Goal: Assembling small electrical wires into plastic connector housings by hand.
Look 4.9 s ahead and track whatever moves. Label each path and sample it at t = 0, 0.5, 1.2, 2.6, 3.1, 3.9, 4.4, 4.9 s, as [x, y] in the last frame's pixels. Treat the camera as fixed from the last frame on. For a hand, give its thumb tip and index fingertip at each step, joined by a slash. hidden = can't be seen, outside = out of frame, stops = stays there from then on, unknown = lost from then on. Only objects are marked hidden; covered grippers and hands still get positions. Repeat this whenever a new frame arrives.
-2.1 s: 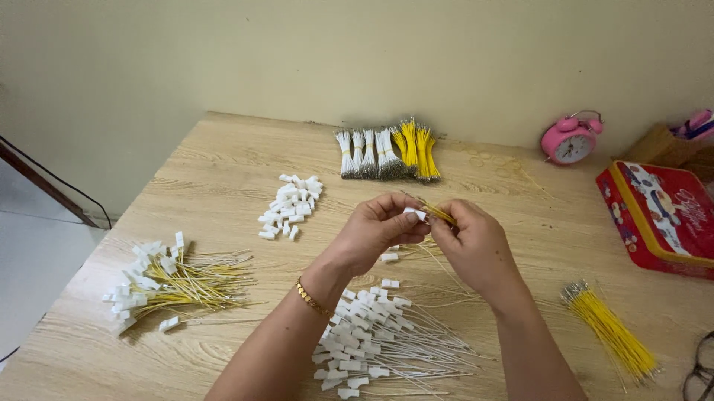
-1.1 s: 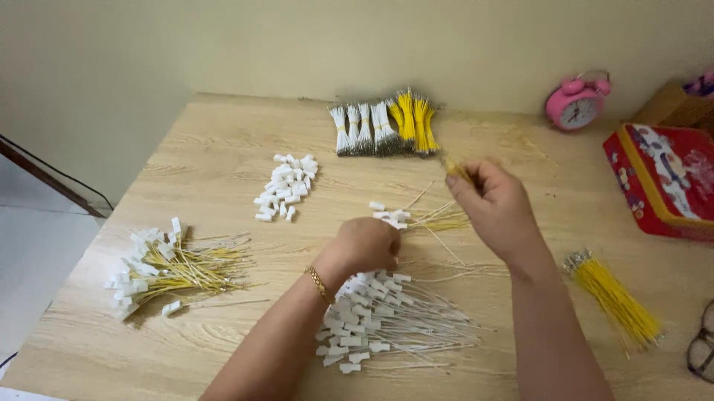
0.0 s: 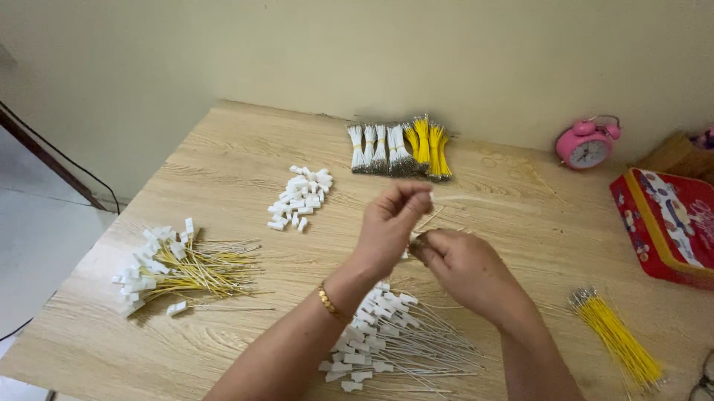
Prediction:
small bunch of yellow wires: [422, 239] [474, 222] [479, 214] [463, 222] [541, 175] [493, 213] [480, 215] [480, 217]
white connector with wire: hidden hidden hidden hidden hidden [393, 287] [428, 218] [432, 212]
left hand: [427, 195]/[430, 187] [438, 215]/[440, 207] [439, 216]/[439, 213] [431, 213]/[430, 211] [422, 233]/[419, 216] [388, 288]/[389, 284] [428, 227]/[430, 207] [422, 210]/[429, 200]
right hand: [425, 253]/[422, 264] [461, 231]/[456, 226] [456, 224]/[456, 217] [451, 225]/[455, 233] [526, 181]/[516, 179] [468, 216]/[467, 215] [452, 223]/[455, 218] [458, 221]/[457, 214]

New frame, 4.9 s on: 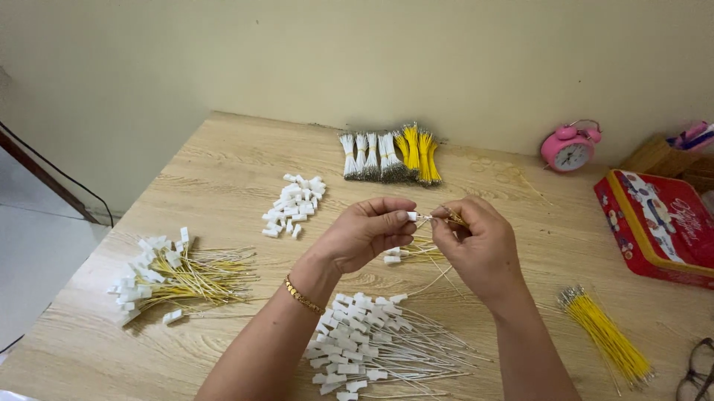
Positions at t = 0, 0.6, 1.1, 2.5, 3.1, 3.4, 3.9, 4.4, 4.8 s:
small bunch of yellow wires: [455, 219] [456, 219] [447, 221] [470, 204] [448, 210] [457, 212] [457, 214] [449, 214] [440, 218]
white connector with wire: [398, 299] [398, 299] [398, 299] [406, 244] [421, 212] [418, 212] [419, 212] [420, 217] [423, 221]
left hand: [401, 214]/[408, 205] [400, 211]/[407, 204] [407, 217]/[413, 213] [410, 253]/[412, 245] [421, 213]/[420, 209] [422, 214]/[422, 211] [410, 205]/[414, 205] [407, 202]/[417, 208] [412, 211]/[415, 215]
right hand: [435, 223]/[433, 217] [435, 220]/[431, 216] [432, 226]/[437, 230] [453, 210]/[455, 220] [440, 217]/[436, 223] [436, 218]/[436, 216] [441, 220]/[442, 218] [442, 225]/[437, 227] [433, 226]/[440, 227]

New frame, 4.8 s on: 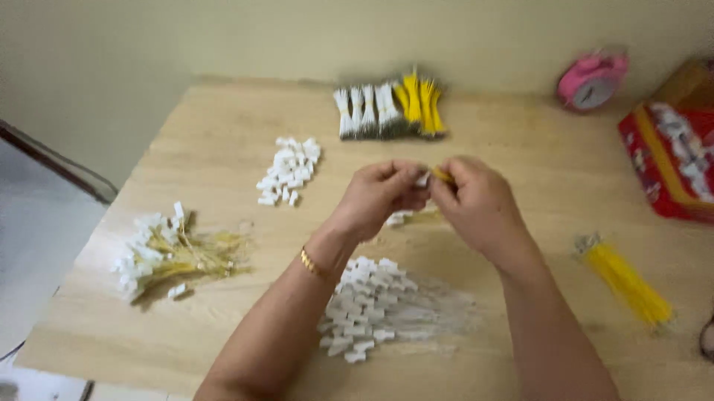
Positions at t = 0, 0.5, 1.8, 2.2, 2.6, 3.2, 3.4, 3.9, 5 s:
small bunch of yellow wires: [442, 175] [457, 161] [468, 165] [457, 163] [453, 169] [450, 174] [452, 174] [446, 173] [466, 146]
white connector with wire: hidden hidden [395, 264] [406, 220] [412, 173] [413, 173] [412, 174] [418, 179] [432, 226]
left hand: [412, 170]/[416, 174] [418, 178]/[416, 177] [389, 264]/[392, 262] [401, 224]/[409, 217] [401, 174]/[409, 164] [397, 170]/[410, 160] [398, 171]/[410, 162] [404, 175]/[414, 167] [410, 273]/[403, 268]
right hand: [435, 184]/[442, 184] [451, 159]/[449, 171] [449, 174]/[449, 167] [443, 171]/[443, 170] [433, 177]/[435, 172] [441, 183]/[437, 179] [442, 186]/[438, 179] [438, 187]/[435, 186] [463, 159]/[466, 159]

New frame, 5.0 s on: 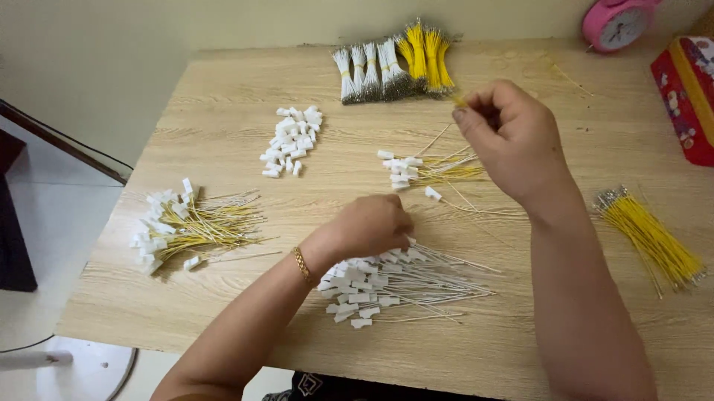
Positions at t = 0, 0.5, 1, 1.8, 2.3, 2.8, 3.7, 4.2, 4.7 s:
small bunch of yellow wires: [462, 102] [450, 182] [429, 161] [445, 128] [447, 121] [445, 128] [424, 128] [441, 119] [436, 117]
white connector with wire: [433, 194] [433, 197] [405, 171] hidden hidden hidden hidden hidden hidden
white connector with wire: [408, 239] [411, 212] [378, 159] [392, 130] [385, 124] [387, 129] [393, 134] [386, 146] [389, 194]
left hand: [410, 243]/[404, 238] [406, 225]/[413, 213] [388, 153]/[394, 147] [398, 131]/[402, 126] [388, 127]/[390, 114] [392, 131]/[393, 114] [395, 136]/[393, 123] [401, 152]/[401, 136] [390, 226]/[400, 210]
right hand: [459, 118]/[461, 117] [438, 207]/[459, 197] [424, 172]/[428, 166] [423, 144]/[418, 132] [426, 133]/[422, 126] [420, 142]/[422, 135] [417, 138]/[419, 143] [434, 115]/[437, 128] [433, 127]/[432, 126]

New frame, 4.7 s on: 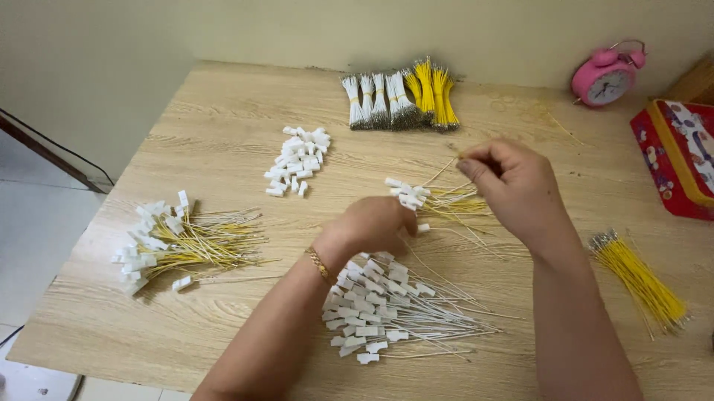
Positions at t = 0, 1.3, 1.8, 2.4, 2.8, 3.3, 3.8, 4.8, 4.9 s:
small bunch of yellow wires: [466, 155] [456, 163] [467, 162] [461, 169] [460, 170] [458, 156] [447, 170] [482, 153] [480, 155]
white connector with wire: hidden [429, 169] [423, 158] [418, 161] [418, 165] [419, 165] [425, 171] [424, 185] [427, 183]
left hand: [401, 254]/[411, 238] [423, 165]/[425, 162] [412, 156]/[419, 143] [406, 141]/[415, 154] [407, 140]/[415, 160] [405, 143]/[414, 158] [417, 152]/[415, 167] [425, 211]/[419, 206] [418, 216]/[424, 198]
right hand: [462, 164]/[461, 163] [444, 171]/[438, 173] [452, 167]/[447, 170] [451, 172]/[448, 178] [450, 171]/[448, 178] [451, 170]/[445, 172] [442, 173]/[446, 184] [483, 160]/[487, 157] [482, 172]/[481, 149]

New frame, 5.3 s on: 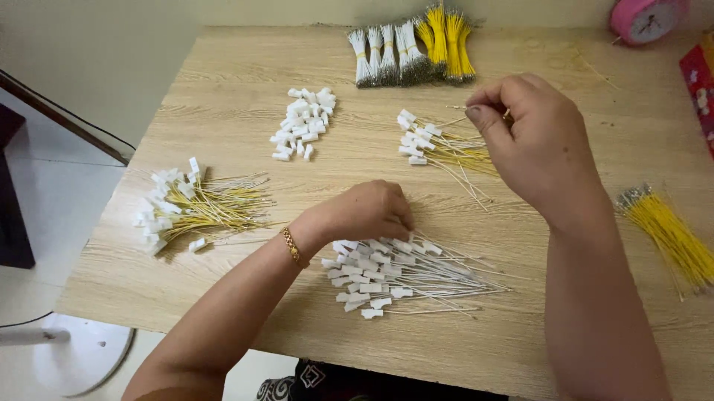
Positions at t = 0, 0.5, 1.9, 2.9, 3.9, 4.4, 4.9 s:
small bunch of yellow wires: [473, 108] [469, 109] [451, 121] [444, 119] hidden hidden hidden
white connector with wire: [432, 248] [436, 248] [427, 127] [430, 126] hidden hidden hidden
few yellow wires: hidden hidden hidden hidden [672, 211] [700, 160] [498, 149]
left hand: [408, 238]/[408, 232] [431, 249]/[428, 243] [411, 120]/[420, 112] [415, 117]/[423, 112] [425, 219]/[428, 204] [419, 216]/[419, 207] [413, 221]/[414, 211]
right hand: [475, 110]/[473, 107] [471, 111]/[470, 110] [458, 128]/[455, 127] [446, 124]/[447, 133] [676, 205]/[682, 212] outside/[713, 166] [504, 167]/[502, 151]

